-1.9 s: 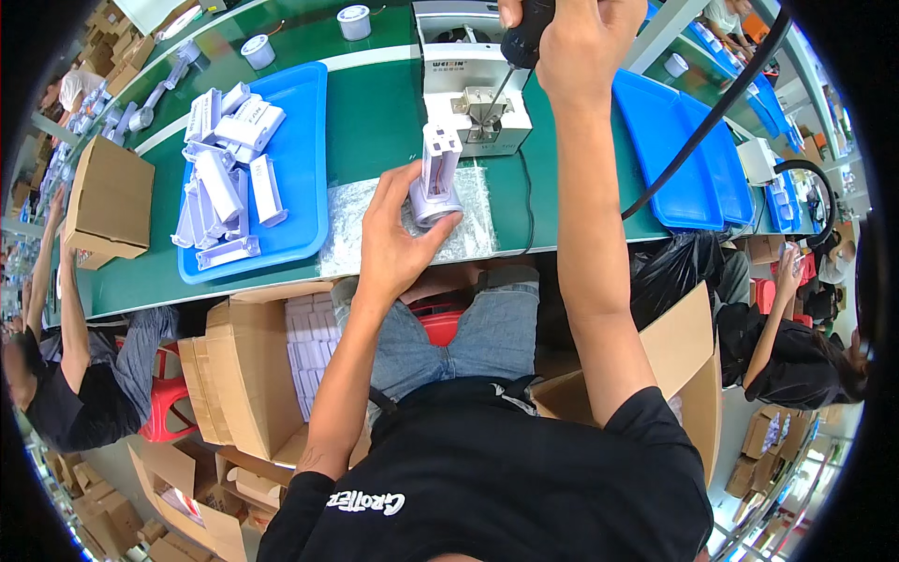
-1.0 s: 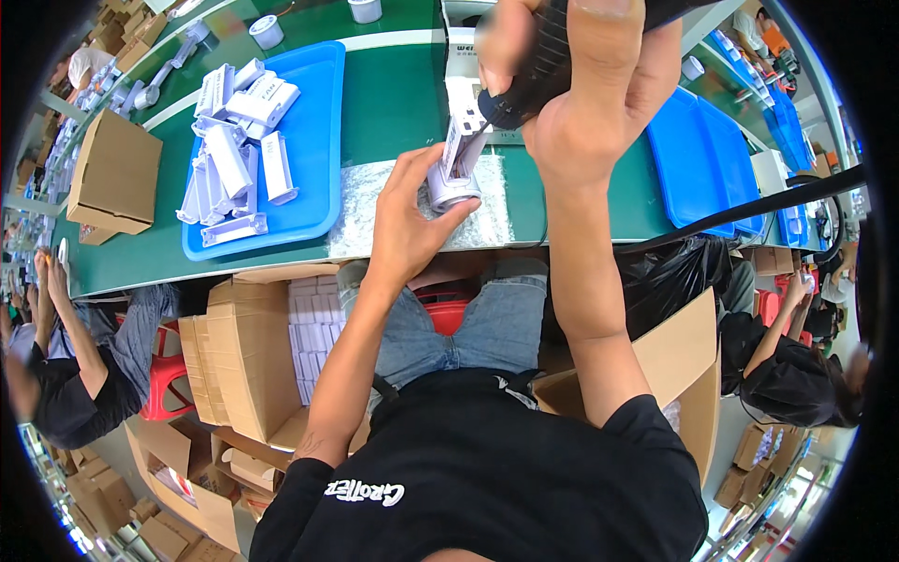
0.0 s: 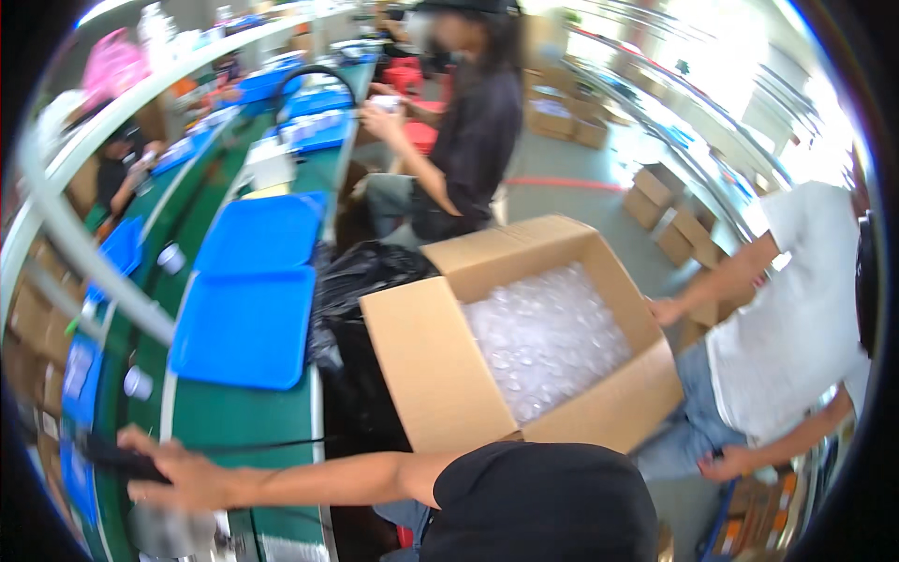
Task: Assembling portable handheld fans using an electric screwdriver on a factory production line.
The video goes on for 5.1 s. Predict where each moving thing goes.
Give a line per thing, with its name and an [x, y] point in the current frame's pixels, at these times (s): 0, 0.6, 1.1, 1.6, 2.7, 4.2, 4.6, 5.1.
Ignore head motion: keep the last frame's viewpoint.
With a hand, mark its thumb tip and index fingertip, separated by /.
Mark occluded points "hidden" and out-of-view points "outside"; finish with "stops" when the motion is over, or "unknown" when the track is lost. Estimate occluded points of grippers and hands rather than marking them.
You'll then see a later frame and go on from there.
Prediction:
left hand: outside outside outside [322, 552]/[284, 551] outside [115, 560]/outside outside outside
right hand: [144, 485]/[130, 430] outside/[257, 558] outside/[281, 560] [309, 553]/[298, 543] outside [287, 527]/[288, 527] [301, 527]/[298, 526] [372, 536]/[383, 533]

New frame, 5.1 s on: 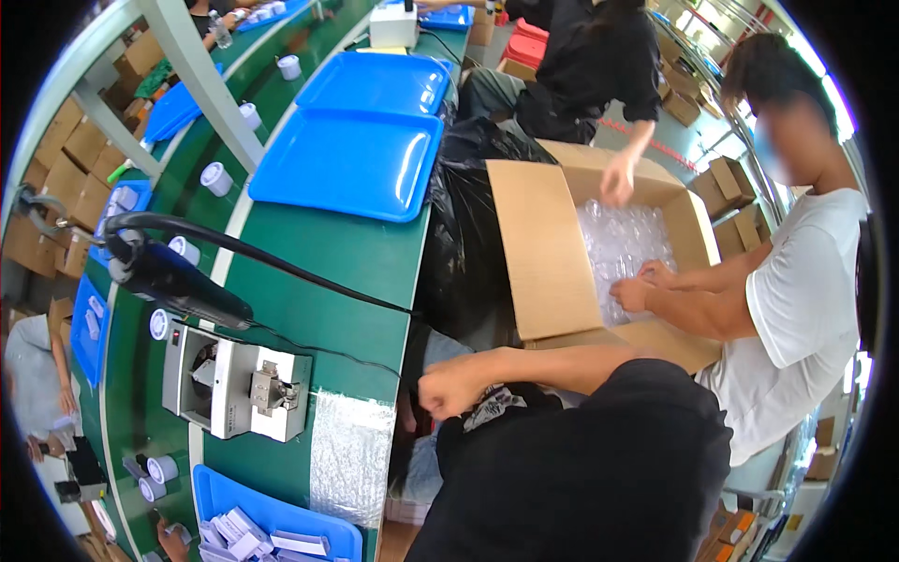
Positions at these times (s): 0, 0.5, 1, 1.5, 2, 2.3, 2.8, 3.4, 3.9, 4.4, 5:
black electric screwdriver: [180, 285] [180, 285] [180, 285] [180, 285] [180, 285] [180, 285] [186, 311] [246, 388] [228, 452] [244, 420] [259, 341]
round lavender fan head with wire: [177, 534] outside [348, 552] [346, 501] [360, 478] [333, 480] [346, 469] [337, 441] [336, 428] stops
left hand: [153, 493]/[148, 492] outside outside/[316, 546] [356, 481]/[317, 487] [358, 470]/[331, 465] [348, 484]/[344, 477] [372, 474]/[362, 466] [365, 444]/[313, 450] [363, 434]/[309, 438] stops
right hand: [436, 414]/[448, 412] [528, 376]/[530, 373] [472, 411]/[483, 391] [333, 497]/[317, 492] [339, 490]/[331, 474] [265, 403]/[234, 359] [194, 276]/[171, 252] [191, 361]/[168, 345] [161, 477]/[143, 447] [178, 485]/[133, 437] [251, 310]/[231, 264]

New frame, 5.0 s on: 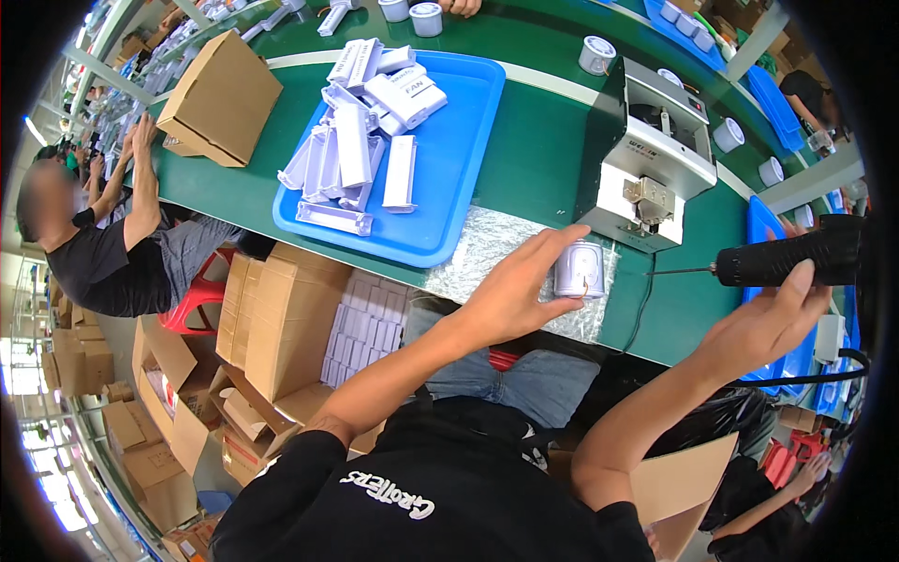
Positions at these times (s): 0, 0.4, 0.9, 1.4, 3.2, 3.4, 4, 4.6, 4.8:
black electric screwdriver: [789, 260] [782, 184] stops
round lavender fan head with wire: [579, 270] [464, 434] [471, 442] [472, 438] [527, 401] [512, 389] [584, 288] stops
lavender Speed FAN handle shell: [400, 173] [400, 173] [480, 89] [528, 116] [337, 352] [382, 325] [664, 266] [670, 279] [688, 285]
left hand: [578, 307]/[585, 229] [427, 453]/[499, 415] [443, 458]/[506, 432] [443, 450]/[505, 435] [515, 412]/[547, 382] [492, 414]/[528, 373] [567, 314]/[588, 269] [576, 321]/[607, 287] [589, 317]/[610, 297]
right hand: [809, 264]/[816, 240] [426, 184]/[440, 177] [489, 109]/[510, 90] [517, 141]/[536, 104] [346, 372]/[341, 344] [402, 347]/[396, 302] [674, 281]/[656, 244] [668, 295]/[663, 256] [678, 300]/[684, 265]

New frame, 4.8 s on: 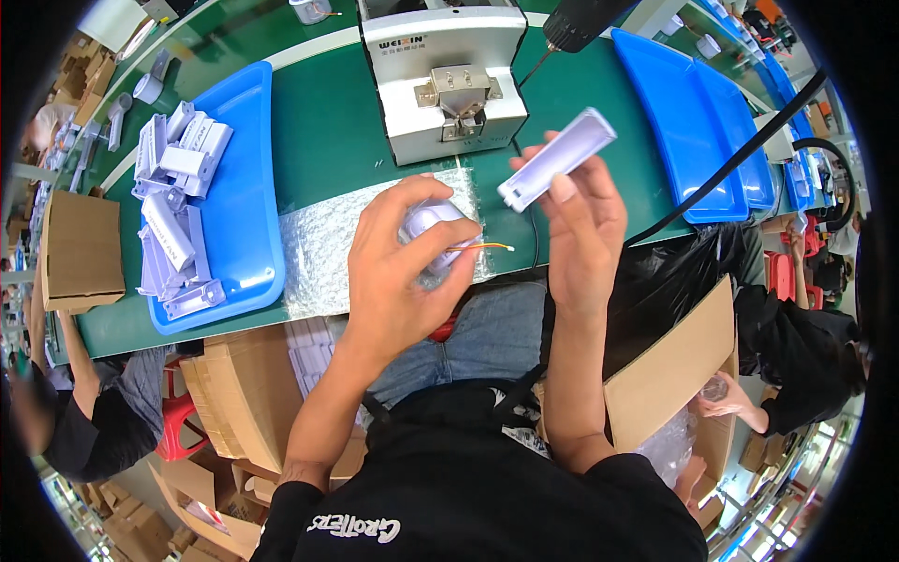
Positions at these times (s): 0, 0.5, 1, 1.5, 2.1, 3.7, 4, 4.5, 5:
black electric screwdriver: [583, 20] [583, 20] [583, 20] [583, 20] [583, 20] [630, 17] outside [627, 46] [618, 35]
round lavender fan head with wire: [435, 233] [431, 226] [424, 229] [424, 228] [447, 235] [427, 217] [433, 216] stops
lavender Speed FAN handle shell: [558, 159] [561, 216] [482, 211] [474, 207] [497, 188] [415, 172] [432, 161] [446, 157] [450, 158]
left hand: [463, 257]/[469, 224] [474, 243]/[476, 213] [451, 262]/[426, 180] [442, 267]/[430, 181] [469, 246]/[453, 188] [445, 244]/[414, 182] [449, 243]/[420, 176] stops
right hand: [556, 182]/[547, 139] [546, 239]/[568, 189] [478, 232]/[478, 162] [479, 242]/[461, 174] [490, 236]/[493, 211] unknown

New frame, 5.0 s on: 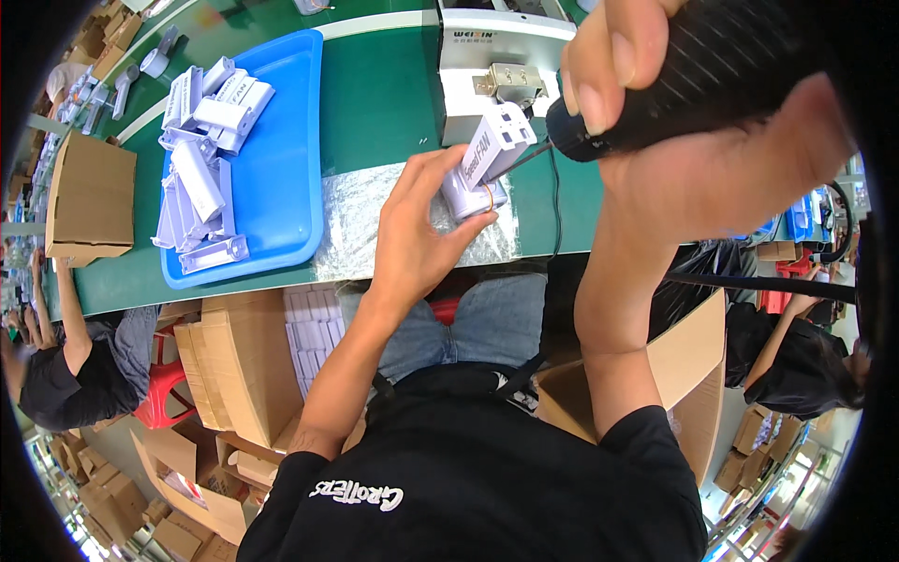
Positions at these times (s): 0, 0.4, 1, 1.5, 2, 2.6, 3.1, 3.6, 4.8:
black electric screwdriver: [681, 77] [682, 80] [690, 80] [623, 27] outside [704, 16] stops
round lavender fan head with wire: [473, 194] [470, 194] [476, 197] [462, 191] [446, 163] [470, 198] [477, 212] hidden [467, 200]
lavender Speed FAN handle shell: [494, 145] [499, 147] [515, 151] [479, 144] [433, 106] [502, 158] [509, 175] hidden [487, 158]
left hand: [488, 219]/[463, 152] [489, 219]/[469, 149] [497, 223]/[476, 154] [474, 211]/[456, 150] [455, 183]/[420, 118] [488, 214]/[472, 153] [495, 226]/[484, 165] [508, 230]/[496, 164] [476, 221]/[462, 158]

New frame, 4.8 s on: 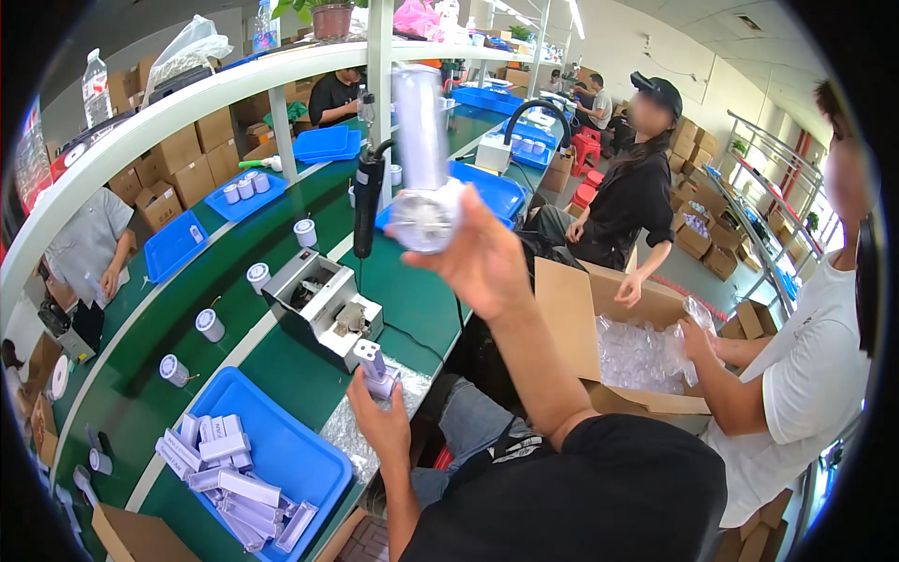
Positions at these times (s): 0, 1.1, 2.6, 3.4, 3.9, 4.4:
round lavender fan head with wire: [382, 382] [416, 362] [428, 330] stops
lavender Speed FAN handle shell: [369, 358] [413, 310] [441, 302] stops
handheld fan with circuit board: [423, 162] [583, 207] [573, 291] [583, 286] [588, 278] [602, 284]
small fan handle end cap: [414, 72] [534, 179] [575, 223] [599, 205] [623, 199] [653, 209]
left hand: [396, 387]/[361, 370] [435, 352]/[408, 318] [576, 320]/[561, 289] [583, 322]/[571, 284] [574, 319]/[556, 266] [573, 335]/[585, 293]
right hand: [477, 186]/[419, 177] [591, 236]/[625, 202] [594, 227]/[581, 229] [617, 216]/[604, 216] [641, 214]/[629, 215] [656, 222]/[644, 217]

